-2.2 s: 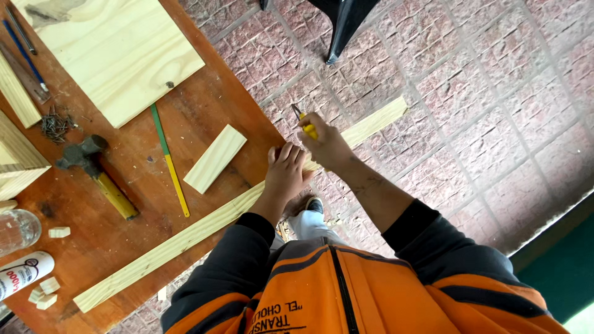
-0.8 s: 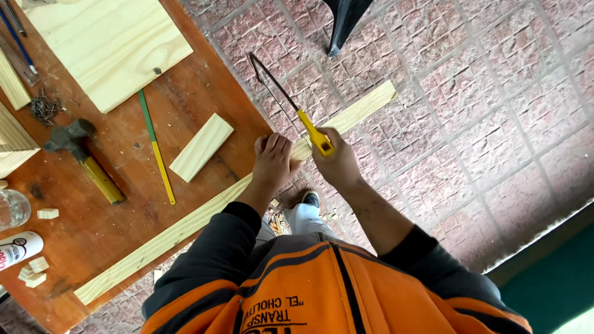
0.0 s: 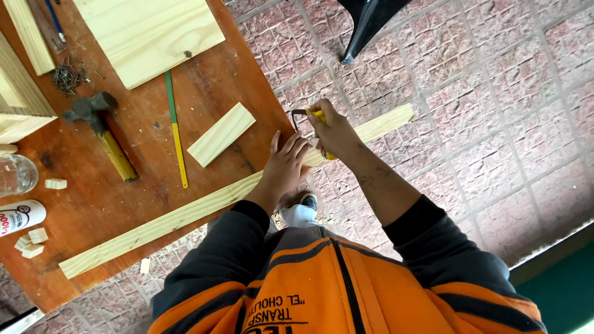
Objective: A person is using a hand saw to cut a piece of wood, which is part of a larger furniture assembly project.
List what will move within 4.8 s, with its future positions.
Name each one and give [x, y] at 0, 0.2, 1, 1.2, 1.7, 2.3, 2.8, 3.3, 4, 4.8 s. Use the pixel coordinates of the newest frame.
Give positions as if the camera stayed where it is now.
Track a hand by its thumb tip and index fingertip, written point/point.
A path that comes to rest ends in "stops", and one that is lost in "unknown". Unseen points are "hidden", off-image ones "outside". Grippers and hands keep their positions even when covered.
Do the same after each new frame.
hacksaw with yellow handle: [314, 117] [304, 113] [324, 123] [323, 119] [316, 111] [312, 117] [316, 123] [332, 133] [320, 120] [313, 110]
right hand: [311, 118]/[310, 115] [309, 129]/[308, 124] [341, 132]/[336, 127] [340, 119]/[333, 114] [318, 99]/[317, 99] [310, 112]/[310, 110] [322, 138]/[321, 130] [350, 160]/[341, 149] [328, 135]/[327, 129] [320, 130]/[318, 122]

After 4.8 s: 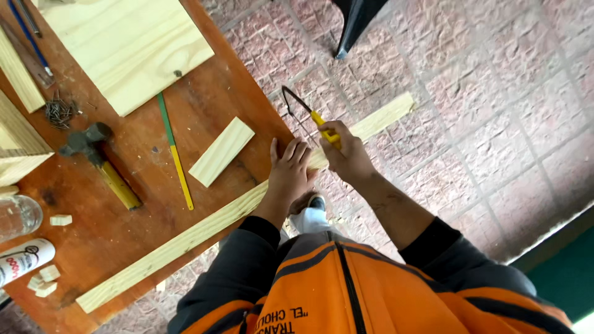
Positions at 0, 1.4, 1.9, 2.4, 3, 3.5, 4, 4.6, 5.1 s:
hacksaw with yellow handle: [315, 117] [340, 162] [338, 156] [339, 157] [343, 160] [340, 156] [330, 141] [348, 148] [325, 117]
long pine wood strip: [212, 225] [225, 217] [224, 217] [225, 216] [221, 217] [223, 217] [221, 220] [214, 219] [215, 217]
right hand: [324, 137]/[321, 129] [368, 220]/[367, 200] [366, 214]/[366, 197] [366, 215]/[366, 195] [369, 219]/[370, 199] [365, 216]/[364, 195] [356, 197]/[356, 175] [373, 185]/[367, 170] [334, 140]/[332, 132]

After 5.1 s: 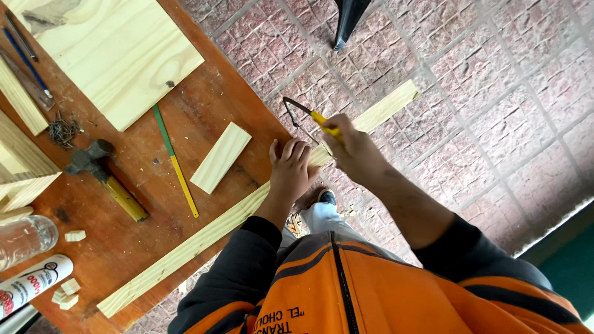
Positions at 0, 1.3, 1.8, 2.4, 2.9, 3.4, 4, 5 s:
hacksaw with yellow handle: [316, 117] [313, 111] [360, 148] [330, 131] [329, 126] [327, 122] [317, 127] [324, 130]
long pine wood strip: [221, 225] [220, 226] [221, 228] [226, 229] [229, 226] [227, 230] [217, 240] [227, 231]
left hand: [315, 168]/[307, 154] [315, 166]/[306, 152] [315, 167]/[306, 152] [316, 169]/[307, 154] [316, 164]/[306, 152] [311, 163]/[299, 147] [270, 207]/[259, 184] [313, 174]/[316, 149]
right hand: [328, 139]/[325, 131] [324, 131]/[321, 124] [391, 184]/[383, 172] [355, 171]/[351, 158] [350, 169]/[352, 154] [350, 166]/[351, 158] [343, 169]/[346, 164] [353, 154]/[347, 163]

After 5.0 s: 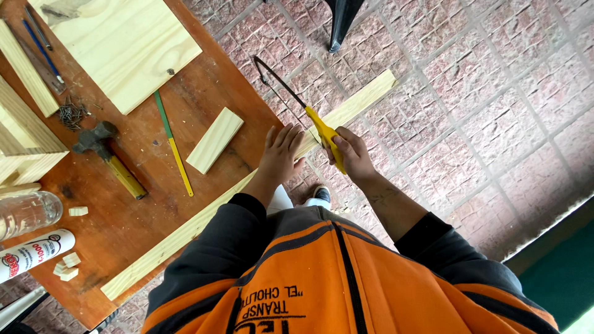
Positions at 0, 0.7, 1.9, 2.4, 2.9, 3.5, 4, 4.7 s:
hacksaw with yellow handle: [308, 111] [307, 110] [316, 125] [330, 139] [355, 159] [315, 112] [330, 139] [332, 131]
right hand: [334, 134]/[329, 143] [325, 156]/[327, 163] [341, 172]/[346, 181] [358, 190]/[361, 198] [386, 212]/[389, 223] [334, 155]/[338, 160] [359, 191]/[362, 198] [353, 181]/[355, 190]

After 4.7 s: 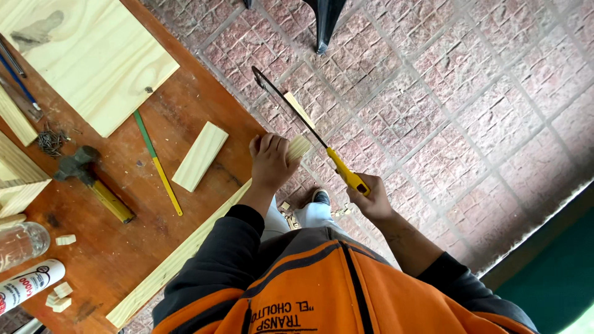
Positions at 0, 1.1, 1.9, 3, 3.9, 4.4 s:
hacksaw with yellow handle: [320, 140] [316, 149] [297, 145] [309, 140] stops
long pine wood strip: [210, 225] [210, 225] [265, 172] [271, 169] [272, 167] [276, 165]
left hand: [297, 160]/[286, 146] [228, 226]/[211, 208] [289, 169]/[277, 150] [285, 172]/[278, 150] [290, 164]/[281, 142] [295, 162]/[283, 146]
right hand: [347, 190]/[349, 198] [352, 201]/[357, 209] [336, 206]/[342, 213] [341, 196]/[347, 204] [345, 202]/[350, 210] [345, 201]/[349, 209]

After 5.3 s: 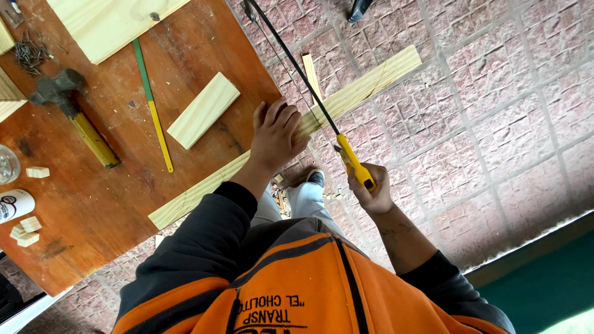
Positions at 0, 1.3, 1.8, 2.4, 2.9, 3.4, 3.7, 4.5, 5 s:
hacksaw with yellow handle: [325, 113] [350, 154] [342, 139] [331, 122] [317, 99] [318, 99] [317, 99] [315, 100] [324, 99]
right hand: [349, 179]/[351, 189] [375, 226]/[378, 233] [369, 212]/[371, 219] [358, 190]/[362, 200] [344, 173]/[347, 183] [345, 174]/[348, 182] [344, 175]/[348, 183] [337, 168]/[341, 177] [344, 172]/[346, 181]

